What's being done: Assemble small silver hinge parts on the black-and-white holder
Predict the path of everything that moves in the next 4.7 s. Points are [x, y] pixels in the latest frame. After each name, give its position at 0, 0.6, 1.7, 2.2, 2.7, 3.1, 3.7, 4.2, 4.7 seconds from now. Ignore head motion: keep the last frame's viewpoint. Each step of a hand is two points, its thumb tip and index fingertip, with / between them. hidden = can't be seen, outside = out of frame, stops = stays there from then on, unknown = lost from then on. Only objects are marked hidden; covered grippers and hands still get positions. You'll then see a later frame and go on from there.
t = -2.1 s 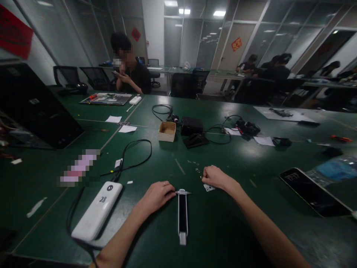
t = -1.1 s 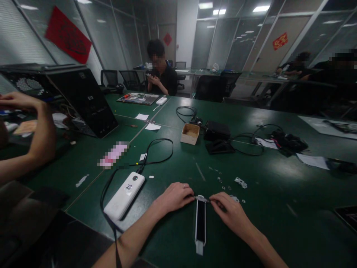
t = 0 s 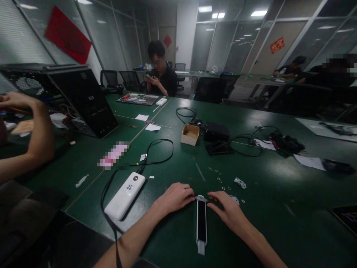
right hand: [210, 203]/[207, 195] [223, 188]/[220, 187] [222, 181]/[221, 181] [225, 188]/[225, 189] [224, 190]/[225, 194] [226, 188]/[224, 189] [224, 191]/[218, 186] [213, 201]/[209, 197] [214, 201]/[211, 198]

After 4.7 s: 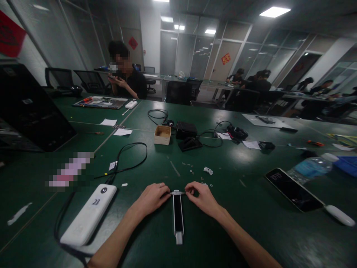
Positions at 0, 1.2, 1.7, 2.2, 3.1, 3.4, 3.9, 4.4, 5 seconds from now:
right hand: [187, 193]/[185, 191] [182, 197]/[183, 192] [181, 197]/[182, 193] [182, 199]/[181, 192] [184, 197]/[182, 193] stops

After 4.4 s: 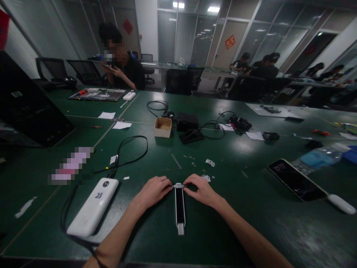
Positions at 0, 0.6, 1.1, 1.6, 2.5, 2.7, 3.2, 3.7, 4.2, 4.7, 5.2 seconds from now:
left hand: [171, 188]/[171, 188] [171, 188]/[171, 188] [171, 187]/[172, 188] [170, 188]/[171, 188] [168, 180]/[171, 177] [169, 181]/[171, 178] [170, 181]/[171, 181] [167, 188]/[170, 187] stops
right hand: [185, 189]/[183, 186] [183, 189]/[182, 186] [184, 189]/[183, 186] [189, 184]/[187, 175] [184, 167]/[183, 168] [172, 178]/[171, 179] [171, 180]/[170, 182] [190, 184]/[187, 183] [189, 191]/[186, 189] stops

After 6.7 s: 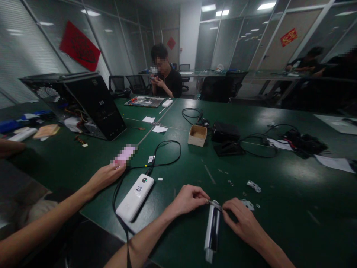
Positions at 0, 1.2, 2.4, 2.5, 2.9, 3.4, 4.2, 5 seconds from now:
right hand: [224, 210]/[221, 211] [225, 210]/[223, 211] [224, 209]/[220, 207] [224, 209]/[220, 206] [222, 209]/[218, 205] [221, 208]/[217, 203] [221, 208]/[216, 203] [252, 190]/[247, 187]

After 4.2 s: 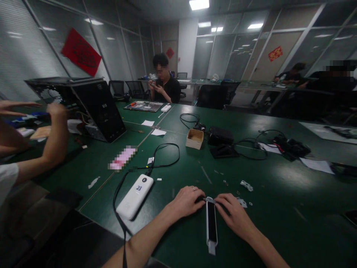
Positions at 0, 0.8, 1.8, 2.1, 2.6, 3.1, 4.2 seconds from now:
narrow silver hinge bracket: [247, 185] hidden [245, 182] [245, 182] [228, 196] [222, 203] [223, 204]
square silver hinge plate: [242, 203] [242, 203] [242, 203] [242, 203] [242, 203] [242, 203] [234, 192]
left hand: [205, 203]/[205, 198] [203, 200]/[207, 196] [200, 198]/[205, 196] [199, 196]/[203, 194] [202, 198]/[202, 197] [201, 198]/[201, 199] [202, 190]/[203, 188]
right hand: [218, 206]/[213, 202] [246, 189]/[242, 187] [243, 187]/[241, 183] [251, 187]/[251, 188] [229, 198]/[229, 200] [221, 204]/[221, 207] [235, 189]/[233, 190]

